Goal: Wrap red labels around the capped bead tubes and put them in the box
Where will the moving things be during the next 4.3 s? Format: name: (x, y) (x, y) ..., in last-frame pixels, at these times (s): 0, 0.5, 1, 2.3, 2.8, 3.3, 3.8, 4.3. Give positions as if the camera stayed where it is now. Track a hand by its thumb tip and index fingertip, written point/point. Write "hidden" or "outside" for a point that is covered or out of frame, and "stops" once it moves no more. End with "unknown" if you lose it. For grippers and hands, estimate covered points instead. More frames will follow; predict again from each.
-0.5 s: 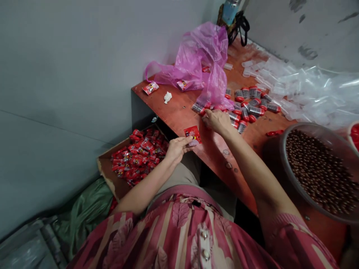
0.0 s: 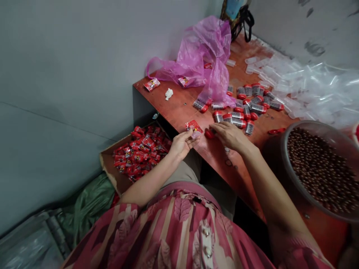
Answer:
red printed label sleeve: (194, 129) (199, 132) (214, 132) (212, 133) (216, 133) (215, 133) (211, 128) (209, 130)
red-capped bead tube: (211, 133) (219, 145) (218, 146) (219, 145) (221, 148) (222, 148) (216, 145) (214, 144)
left hand: (192, 130)/(193, 133) (199, 131)/(198, 133) (216, 136)/(213, 138) (223, 144)/(226, 141) (221, 143)/(220, 146) (221, 144)/(214, 149) (216, 138)/(215, 142) (216, 139)/(215, 141)
right hand: (218, 132)/(210, 127) (218, 146)/(219, 147) (215, 149)/(216, 151) (214, 153)/(215, 153) (218, 151)/(218, 156) (217, 151)/(219, 155) (218, 151)/(216, 146) (218, 154)/(220, 148)

